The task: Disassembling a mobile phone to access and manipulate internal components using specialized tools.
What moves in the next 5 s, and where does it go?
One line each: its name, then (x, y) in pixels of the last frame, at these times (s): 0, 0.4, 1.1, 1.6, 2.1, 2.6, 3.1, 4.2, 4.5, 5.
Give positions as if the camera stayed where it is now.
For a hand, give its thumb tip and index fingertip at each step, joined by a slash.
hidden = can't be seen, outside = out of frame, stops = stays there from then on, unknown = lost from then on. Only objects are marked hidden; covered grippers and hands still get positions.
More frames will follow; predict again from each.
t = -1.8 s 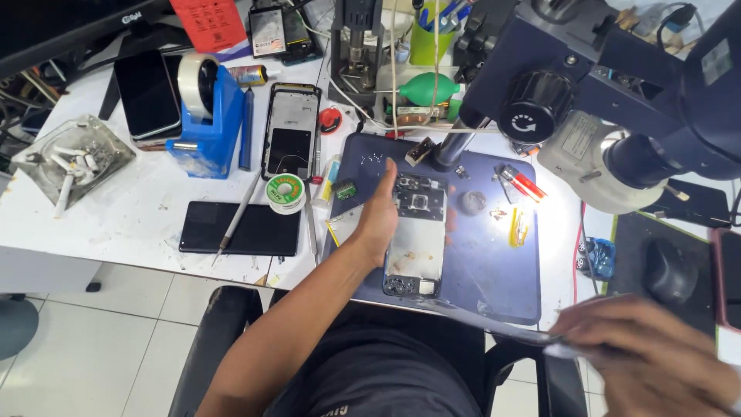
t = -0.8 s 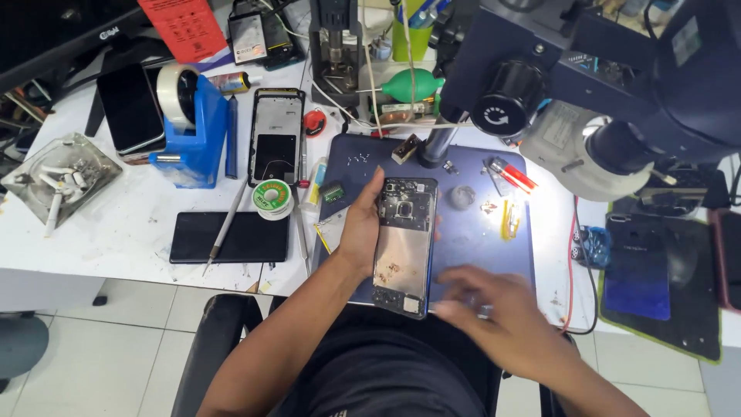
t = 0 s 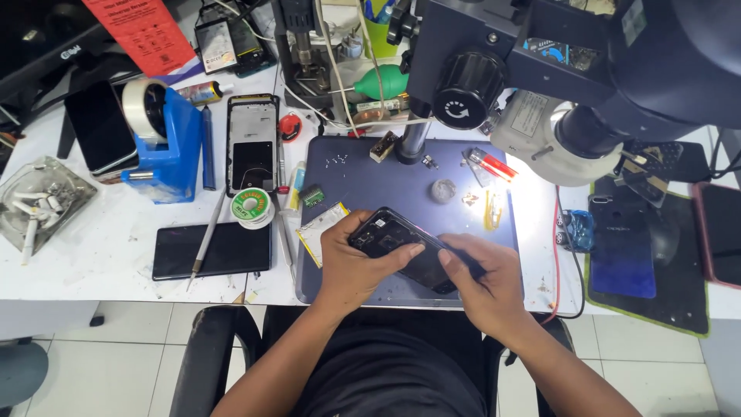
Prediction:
yellow-edged phone battery: (321, 229) (321, 229) (325, 207) (286, 213) stops
silver screwdriver with red cap: (281, 164) (281, 164) (281, 164) (281, 164) (281, 164) (328, 182) (388, 205) (387, 229) (386, 235) (393, 235)
black and silver phone frame: (252, 144) (252, 144) (252, 144) (252, 144) (252, 144) (240, 128) (241, 143) stops
left hand: (423, 246)/(398, 229) (406, 229)/(389, 226) (334, 215)/(333, 205) (399, 284)/(394, 234) (306, 193)/(309, 188) (276, 161)/(269, 163) (406, 222)/(408, 220) (397, 284)/(385, 230) (398, 284)/(383, 232) (393, 261)/(389, 235)
right hand: (443, 246)/(429, 245) (417, 272)/(437, 210) (428, 288)/(427, 227) (520, 194)/(516, 192) (476, 204)/(476, 200) (473, 210)/(472, 204) (409, 249)/(416, 216) (423, 234)/(405, 235) (421, 247)/(400, 224) (408, 233)/(402, 235)

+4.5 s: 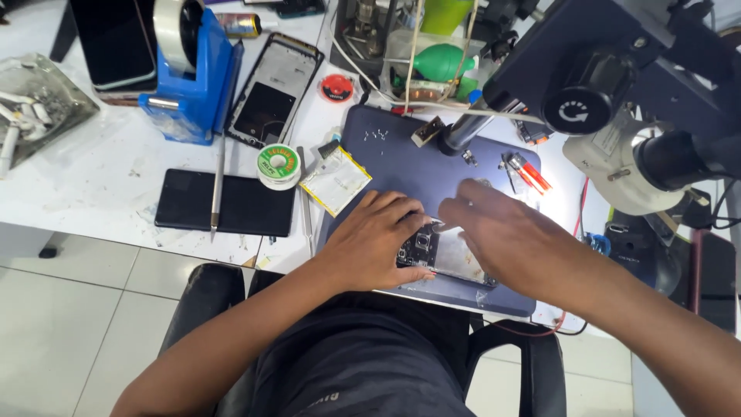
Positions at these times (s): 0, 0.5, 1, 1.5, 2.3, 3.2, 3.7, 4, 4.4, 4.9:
opened phone body: (442, 253) (454, 252) (461, 251) (461, 251) (461, 251) (451, 250) (450, 256) (455, 259) (465, 254) (466, 253)
silver screwdriver with red cap: (440, 225) (457, 228) (514, 199) (506, 209) (472, 213) (432, 210) (424, 214) (430, 217) (474, 204) (520, 200)
left hand: (432, 276)/(427, 220) (437, 253)/(433, 225) (403, 166)/(403, 165) (423, 157)/(419, 147) (395, 165)/(407, 156) (404, 232)/(416, 209) (411, 240)/(412, 212) (411, 234)/(413, 211) (418, 211)/(419, 208) (424, 170)/(420, 159)
right hand: (470, 244)/(452, 216) (468, 228)/(456, 228) (496, 202)/(500, 202) (491, 212)/(499, 212) (480, 212)/(473, 215) (440, 200)/(454, 206) (435, 213)/(437, 195) (446, 216)/(425, 193) (481, 199)/(467, 199) (502, 204)/(503, 205)

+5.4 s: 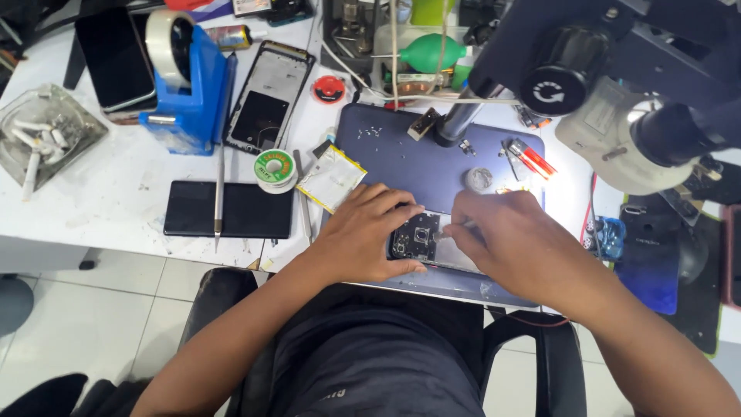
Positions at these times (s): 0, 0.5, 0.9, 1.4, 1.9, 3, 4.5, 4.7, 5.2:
opened phone body: (440, 241) (435, 243) (437, 243) (438, 247) (456, 243) (439, 242) (458, 245) (465, 246) (452, 241)
silver screwdriver with red cap: (454, 231) (441, 241) (439, 244) (443, 237) (504, 193) (430, 259) (477, 251) (505, 246) (463, 250)
left hand: (424, 271)/(422, 210) (424, 271)/(421, 210) (423, 272)/(421, 212) (425, 270)/(426, 223) (415, 179)/(414, 179) (420, 269)/(421, 216) (429, 258)/(430, 259) (417, 241)/(418, 244) (410, 236)/(419, 213)
right hand: (452, 234)/(464, 237) (443, 238)/(467, 239) (443, 246)/(463, 249) (456, 248)/(452, 243) (506, 200)/(510, 201) (438, 256)/(464, 261) (482, 253)/(477, 252) (502, 249)/(502, 258) (466, 254)/(469, 256)

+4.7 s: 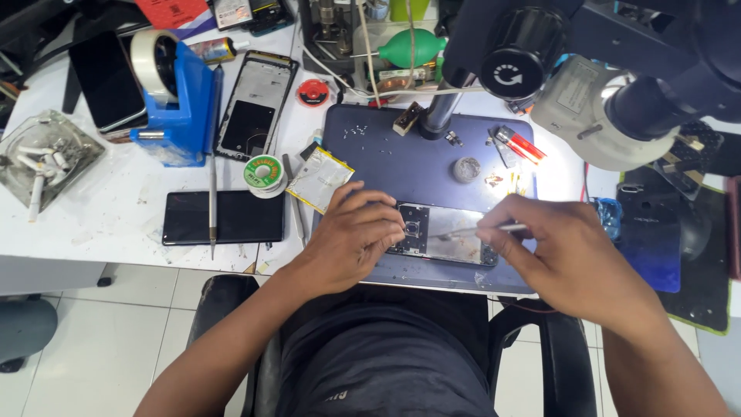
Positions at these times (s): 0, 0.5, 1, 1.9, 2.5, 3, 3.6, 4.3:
opened phone body: (442, 234) (432, 230) (425, 230) (426, 233) (445, 237) (439, 230) stops
silver screwdriver with red cap: (484, 231) (447, 239) (425, 246) (428, 244) (480, 228) (464, 227) (440, 243) (414, 241)
left hand: (401, 233)/(404, 236) (395, 229)/(402, 205) (401, 245)/(405, 234) (410, 263)/(409, 241) (411, 257)/(413, 239) (408, 256)/(413, 236) (407, 251)/(405, 233) (403, 250)/(400, 234)
right hand: (481, 234)/(483, 243) (450, 242)/(454, 244) (432, 257)/(436, 251) (436, 251)/(441, 255) (471, 230)/(472, 226) (461, 235)/(461, 228) (433, 250)/(447, 247) (434, 248)/(430, 241)

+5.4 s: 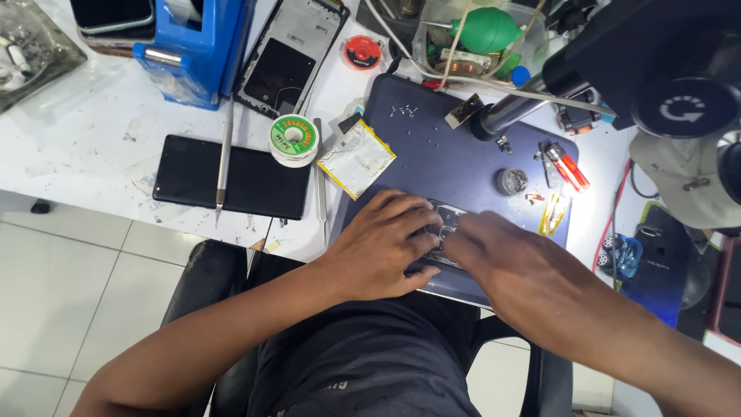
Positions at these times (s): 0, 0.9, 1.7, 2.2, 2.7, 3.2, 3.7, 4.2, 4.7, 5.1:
opened phone body: (452, 234) (450, 236) (480, 246) stops
silver screwdriver with red cap: (443, 253) (455, 258) (556, 228) (597, 225) (614, 233) (616, 239) stops
blue screwdriver: (237, 49) (237, 49) (237, 49) (237, 49) (331, 87) (520, 165) (478, 278) (473, 282) (457, 269) (450, 260)
left hand: (436, 270)/(429, 242) (439, 272)/(430, 241) (399, 198)/(379, 187) (241, 50)/(239, 54) (263, 42)/outside (512, 227)/(524, 212) (467, 254)/(486, 238) (443, 223)/(458, 222) (422, 202)/(438, 211) (412, 191)/(427, 204)
right hand: (473, 270)/(469, 260) (465, 261)/(466, 272) (570, 240)/(578, 232) (577, 238)/(575, 229) (579, 244)/(578, 239) (554, 293)/(529, 245) (489, 313)/(445, 276) (476, 310)/(446, 284) (463, 310)/(434, 271) (456, 306)/(445, 264)

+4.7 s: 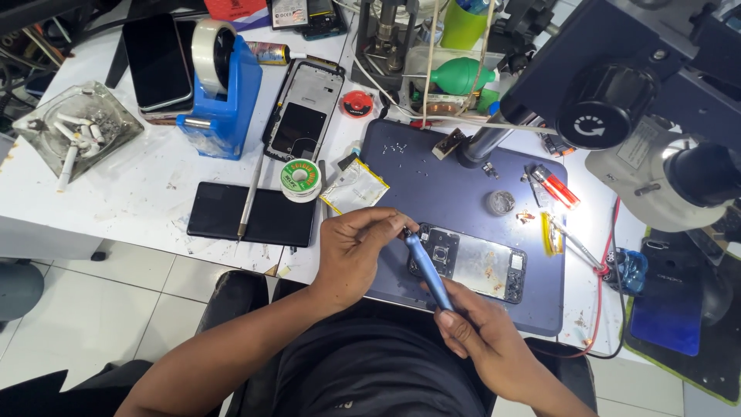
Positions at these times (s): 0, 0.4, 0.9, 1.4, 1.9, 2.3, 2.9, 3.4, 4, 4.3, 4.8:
blue screwdriver: (430, 273) (427, 268) (426, 297) (374, 297) (340, 297) (356, 293) (332, 299) (356, 294) (355, 296) (379, 303) (443, 308)
left hand: (397, 217)/(412, 225) (390, 209)/(404, 220) (423, 251)/(445, 265) (452, 293)/(437, 310) (419, 300)/(404, 307) (439, 296)/(427, 300) (421, 293)/(397, 303) (437, 304)/(410, 310) (445, 288)/(426, 298) (456, 314)/(440, 314) (456, 303)/(451, 314)
right hand: (441, 314)/(419, 281) (442, 314)/(433, 277) (405, 335)/(397, 333) (465, 308)/(457, 288) (538, 291)/(532, 302) (459, 307)/(454, 281) (550, 277)/(541, 284) (459, 302)/(455, 303) (534, 264)/(536, 257) (477, 309)/(469, 308) (488, 311)/(465, 286)

